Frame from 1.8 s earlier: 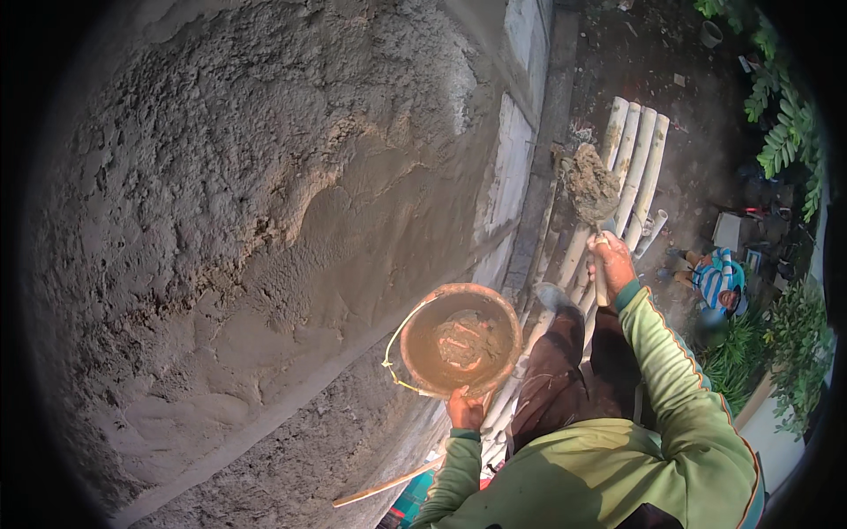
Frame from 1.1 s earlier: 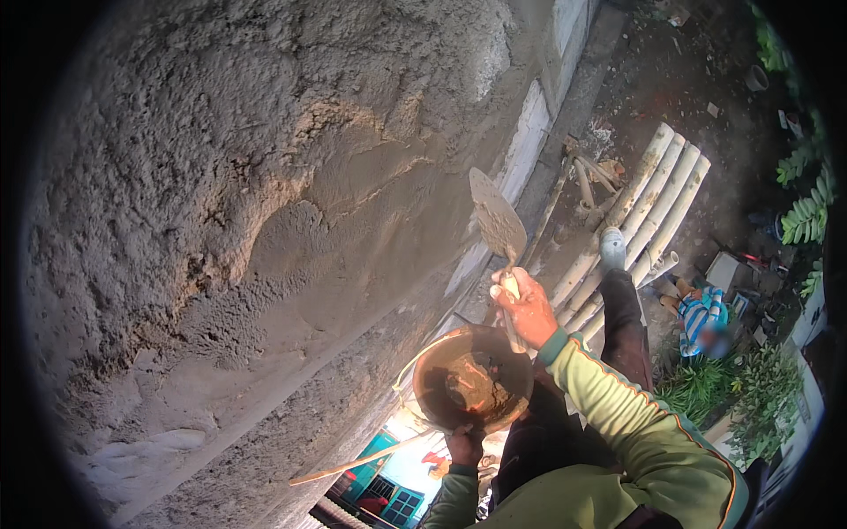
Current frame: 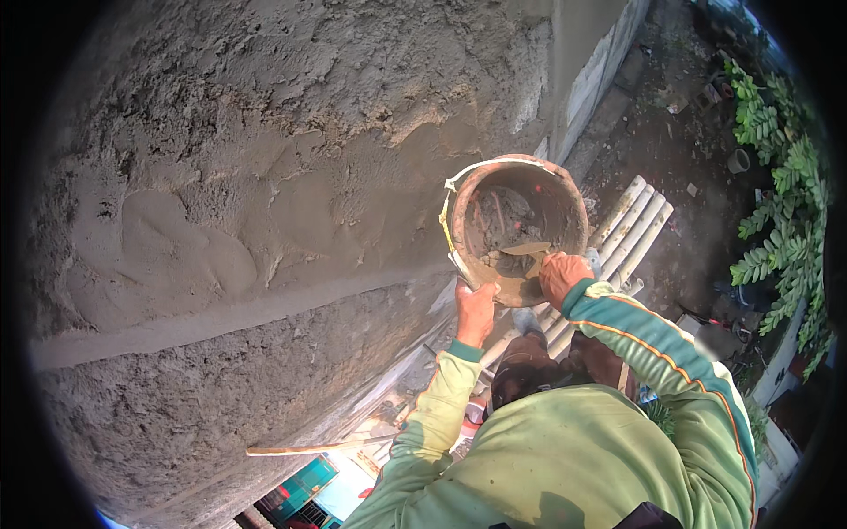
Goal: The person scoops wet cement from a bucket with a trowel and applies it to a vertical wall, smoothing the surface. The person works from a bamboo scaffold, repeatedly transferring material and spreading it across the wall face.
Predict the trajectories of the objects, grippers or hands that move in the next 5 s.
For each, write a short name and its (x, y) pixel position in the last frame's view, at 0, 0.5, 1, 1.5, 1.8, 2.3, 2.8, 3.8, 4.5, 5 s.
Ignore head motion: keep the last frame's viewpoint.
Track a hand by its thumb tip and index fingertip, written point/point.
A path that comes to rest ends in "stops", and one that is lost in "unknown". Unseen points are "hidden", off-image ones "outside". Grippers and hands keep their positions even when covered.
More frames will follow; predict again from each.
mortar-stained plastic bucket: (517, 230) (527, 230) (530, 225) (524, 216) (528, 211) (523, 206) (513, 227) (444, 360) (521, 240) (513, 232)
metal trowel with wooden handle: (532, 251) (541, 239) (515, 229) (550, 176) (554, 188) (551, 270) (522, 257) (509, 165) (538, 244) (518, 234)
left hand: (493, 286)/(483, 265) (497, 290)/(489, 270) (488, 290)/(485, 268) (483, 284)/(476, 256) (488, 281)/(478, 248) (466, 316)/(445, 261) (494, 288)/(476, 268) (453, 408)/(448, 401) (492, 294)/(481, 272) (477, 292)/(467, 266)
right hand: (550, 268)/(553, 263) (572, 257)/(575, 251) (542, 265)/(546, 259) (567, 228)/(573, 223) (572, 233)/(577, 225) (563, 249)/(572, 276) (549, 280)/(539, 296) (490, 189)/(494, 185) (550, 272)/(555, 265) (556, 258)/(553, 241)

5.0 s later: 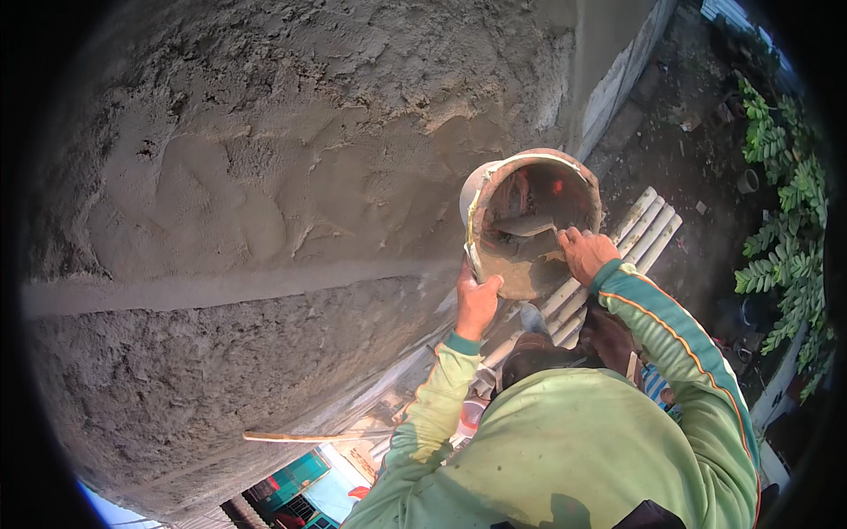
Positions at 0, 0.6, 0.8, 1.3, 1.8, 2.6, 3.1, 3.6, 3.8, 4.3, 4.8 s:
mortar-stained plastic bucket: (532, 224) (536, 210) (530, 193) (555, 206) (471, 300) (452, 322) (621, 249) (677, 455) (647, 451) hidden hidden
metal trowel with wooden handle: (536, 227) (551, 222) (577, 170) (549, 249) (602, 227) (563, 161) (605, 293) (616, 359) (617, 376) (555, 341) (585, 338)
left hand: (496, 279)/(487, 253) (503, 268)/(491, 238) (502, 257)/(488, 227) (532, 270)/(511, 228) (458, 328)/(444, 324) (433, 351)/(436, 347) (582, 261)/(581, 240) (621, 404)/(632, 384) (544, 331)/(540, 326) (497, 375)/(503, 362) (485, 402)/(488, 401)
right hand: (571, 251)/(568, 236) (582, 252)/(585, 237) (577, 206)/(584, 200) (564, 262)/(562, 278) (611, 253)/(597, 252) (552, 209)/(553, 195) (593, 451)/(598, 447) (546, 414)/(546, 414) (598, 392)/(602, 391) (567, 379)/(577, 368) (584, 378)/(592, 372)

